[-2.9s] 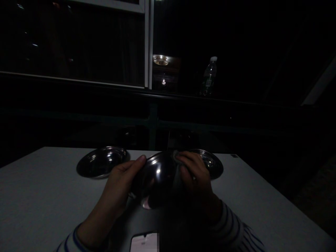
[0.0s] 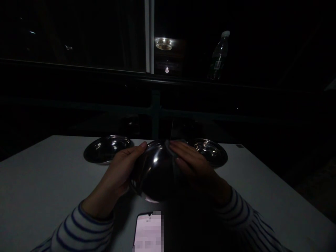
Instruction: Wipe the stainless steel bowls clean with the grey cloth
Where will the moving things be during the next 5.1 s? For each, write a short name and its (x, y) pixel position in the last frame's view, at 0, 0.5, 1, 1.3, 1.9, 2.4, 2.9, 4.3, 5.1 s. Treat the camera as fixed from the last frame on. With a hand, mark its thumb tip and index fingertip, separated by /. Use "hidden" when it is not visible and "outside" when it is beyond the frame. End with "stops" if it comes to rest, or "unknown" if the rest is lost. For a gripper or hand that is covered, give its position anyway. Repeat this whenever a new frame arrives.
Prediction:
stainless steel bowl: (156, 172) (159, 180) (158, 175) (160, 164) (164, 171) (166, 179) (161, 175) (152, 150) (149, 150)
grey cloth: (172, 155) (174, 147) (174, 144) (178, 155) (183, 155) (179, 149) (177, 154) (184, 151) (170, 154)
left hand: (151, 147)/(153, 156) (153, 148)/(156, 159) (155, 150)/(157, 160) (140, 142)/(145, 146) (146, 146)/(149, 149) (154, 150)/(158, 156) (150, 148)/(153, 155) unknown
right hand: (174, 163)/(164, 149) (165, 175)/(155, 161) (162, 177)/(152, 163) (182, 156)/(173, 141) (184, 151)/(176, 138) (180, 161)/(168, 149) (177, 157)/(166, 146) (181, 163)/(186, 139) (155, 186)/(145, 175)

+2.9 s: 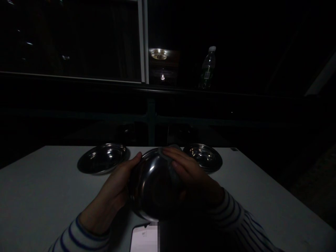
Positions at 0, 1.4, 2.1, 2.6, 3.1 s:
stainless steel bowl: (156, 183) (147, 158) (144, 158) (150, 165) (141, 160)
grey cloth: (171, 161) (178, 158) (165, 162) (163, 164) (161, 163)
right hand: (172, 165)/(161, 153) (176, 170)/(179, 146) (150, 195)/(140, 184) (149, 198)/(138, 188) (148, 199)/(136, 189)

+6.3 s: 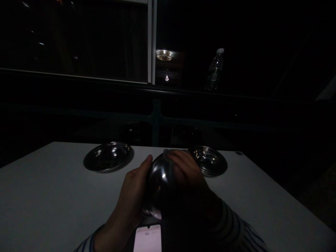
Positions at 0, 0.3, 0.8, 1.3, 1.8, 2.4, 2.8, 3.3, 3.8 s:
stainless steel bowl: (167, 185) (159, 171) (150, 160) (157, 169) (165, 178) (165, 182) (163, 183) (170, 185) (167, 183)
grey cloth: (170, 155) (184, 159) (164, 169) (165, 171) (187, 148) (156, 174) (158, 173) (157, 173) (172, 156)
left hand: (155, 158)/(157, 170) (138, 154)/(144, 153) (129, 155)/(135, 148) unknown
right hand: (174, 167)/(166, 157) (187, 155)/(181, 143) (151, 191)/(146, 174) (173, 171)/(166, 165) (192, 157)/(187, 148) (158, 190)/(152, 180) (159, 190)/(155, 180) (161, 186)/(155, 176) (169, 176)/(164, 164)

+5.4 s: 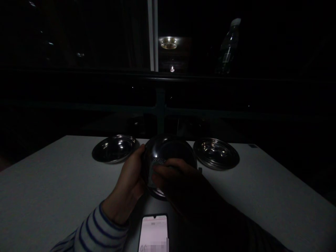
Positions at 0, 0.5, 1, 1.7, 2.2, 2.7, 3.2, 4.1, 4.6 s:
stainless steel bowl: (170, 167) (171, 166) (157, 150) (159, 149) (158, 145) (155, 142) (161, 149) (160, 150) (156, 149)
grey cloth: (156, 169) (156, 172) (154, 168) (156, 168) (164, 163) (176, 158) (163, 161) (165, 161) (176, 153)
left hand: (148, 148)/(155, 149) (147, 146)/(154, 148) (136, 143)/(143, 139) (135, 144)/(142, 138) (130, 140)/(138, 134) (126, 138)/(131, 134) (135, 142)/(144, 137) (134, 143)/(142, 136) (134, 143)/(140, 136)
right hand: (162, 185)/(153, 178) (164, 187)/(152, 177) (161, 185)/(151, 172) (159, 190)/(150, 174) (173, 181)/(160, 171) (181, 179)/(170, 164) (177, 173)/(166, 170) (176, 172)/(167, 164) (175, 169)/(166, 161)

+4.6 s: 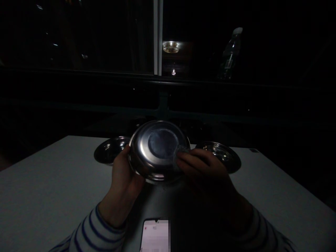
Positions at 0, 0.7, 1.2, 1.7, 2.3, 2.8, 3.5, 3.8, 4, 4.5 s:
stainless steel bowl: (160, 152) (160, 150) (162, 149) (163, 149) (162, 148) (163, 151) (166, 155) (175, 163) (177, 168) (179, 170)
grey cloth: (181, 156) (183, 157) (171, 168) (189, 152) (182, 161) (182, 160) (165, 170) (166, 167) (176, 163) (169, 164)
left hand: (138, 146)/(144, 139) (137, 145)/(144, 137) (137, 144)/(142, 139) (137, 145)/(142, 138) (136, 144)/(142, 138) (138, 145)/(143, 140) (137, 143)/(147, 140) (149, 143)/(157, 149) (154, 145)/(159, 153) (159, 146)/(161, 161)
right hand: (180, 173)/(170, 164) (182, 174)/(173, 165) (182, 179)/(172, 173) (188, 172)/(182, 163) (182, 177)/(176, 167) (185, 174)/(178, 166) (167, 189)/(158, 182) (171, 187)/(162, 178) (175, 185)/(165, 173) (178, 179)/(169, 168)

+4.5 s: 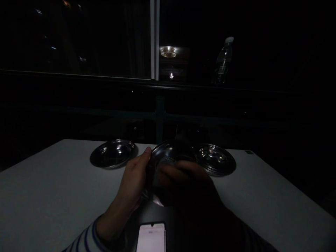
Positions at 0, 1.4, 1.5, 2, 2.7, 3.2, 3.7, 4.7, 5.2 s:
stainless steel bowl: (173, 174) (170, 179) (173, 182) (171, 181) (171, 179) (172, 183) (172, 181) (171, 182) (163, 169)
grey cloth: (164, 167) (187, 155) (183, 154) (179, 155) (182, 154) (179, 156) (175, 159) (183, 153) (185, 153)
left hand: (154, 149)/(156, 164) (154, 151)/(158, 158) (158, 154)/(161, 163) (157, 154)/(160, 163) (157, 153)/(161, 162) (160, 154)/(162, 167) (158, 154)/(161, 163) (155, 153)/(159, 159) (145, 150)/(151, 153)
right hand: (172, 182)/(163, 172) (194, 165)/(185, 156) (185, 171)/(177, 161) (180, 172)/(172, 161) (180, 171)/(173, 160) (178, 171)/(172, 163) (177, 171)/(171, 163) (186, 164)/(178, 154) (188, 164)/(180, 154)

